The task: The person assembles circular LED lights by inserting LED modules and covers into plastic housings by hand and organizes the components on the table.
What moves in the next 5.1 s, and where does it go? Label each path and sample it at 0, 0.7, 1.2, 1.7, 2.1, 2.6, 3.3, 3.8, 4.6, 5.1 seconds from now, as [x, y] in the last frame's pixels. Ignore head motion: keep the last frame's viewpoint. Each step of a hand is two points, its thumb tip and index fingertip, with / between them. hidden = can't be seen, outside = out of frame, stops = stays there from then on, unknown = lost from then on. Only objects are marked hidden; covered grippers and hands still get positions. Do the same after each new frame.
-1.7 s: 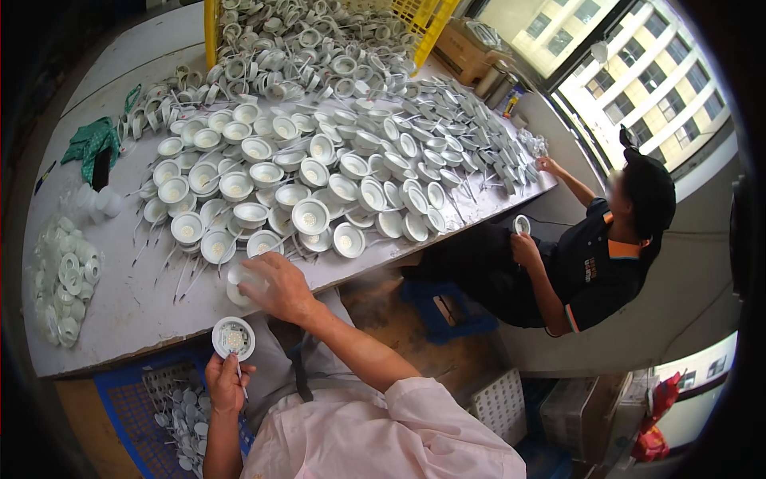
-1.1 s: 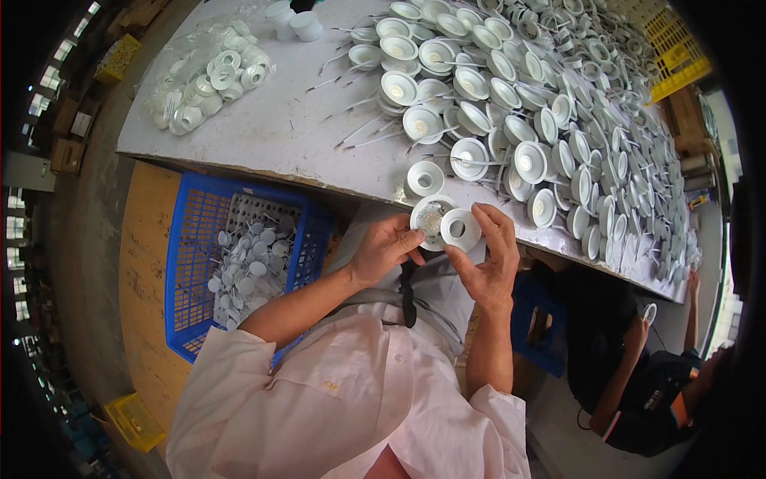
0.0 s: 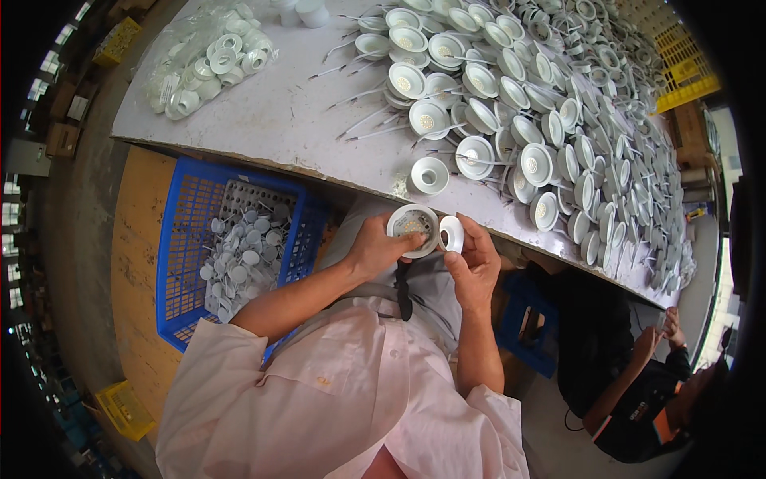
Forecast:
white round LED housing with wire: [413, 230] [413, 229] [418, 236] [426, 236] [422, 234] [431, 220] [434, 75] [436, 79] [443, 73] [443, 73]
white conical reflector ring: [450, 234] [413, 228] [417, 234] [425, 234] [422, 232] [431, 219] [434, 75] [435, 79] [442, 73] [442, 73]
left hand: [424, 238]/[422, 226] [408, 231]/[412, 231] [406, 239]/[407, 232] [414, 243]/[416, 238] [409, 239]/[415, 235] [412, 226]/[411, 227] [421, 65]/[405, 70] [426, 67]/[410, 66] [378, 65]/[374, 63] [311, 129]/[312, 112]
right hand: [441, 255]/[457, 217] [422, 249]/[445, 210] [429, 233]/[433, 224] [435, 233]/[441, 226] [417, 264]/[447, 212] [421, 243]/[442, 192] [474, 230]/[497, 200] [505, 248]/[525, 225] [541, 226]/[558, 204] [591, 77]/[599, 81]

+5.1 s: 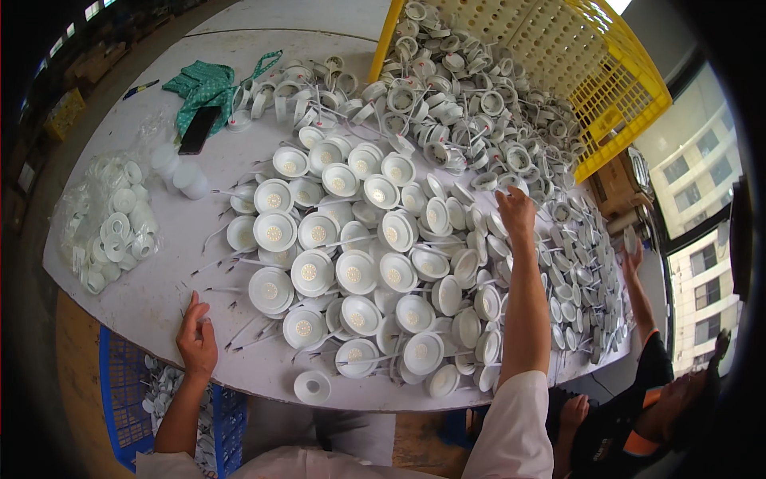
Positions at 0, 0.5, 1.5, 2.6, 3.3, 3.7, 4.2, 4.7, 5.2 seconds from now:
white round LED housing with wire: hidden [498, 186] outside [328, 422] [284, 408] [284, 401] [295, 413] [305, 419] [313, 415]
white conical reflector ring: [312, 387] [312, 387] [312, 387] [312, 387] [314, 385] [317, 386] [290, 429] [300, 426] [310, 421]
left hand: [205, 323]/[202, 306] [206, 330]/[205, 313] outside/[331, 472] [318, 440]/[321, 422] [276, 422]/[282, 413] [276, 416]/[282, 406] [286, 426]/[293, 414] [295, 430]/[300, 421] [302, 424]/[304, 413]
right hand: [497, 193]/[507, 190] [505, 183]/[508, 188] outside [335, 424]/[335, 403] [316, 393]/[334, 363] [321, 390]/[338, 366] [297, 436]/[303, 407] [319, 423]/[320, 405] [324, 416]/[329, 412]

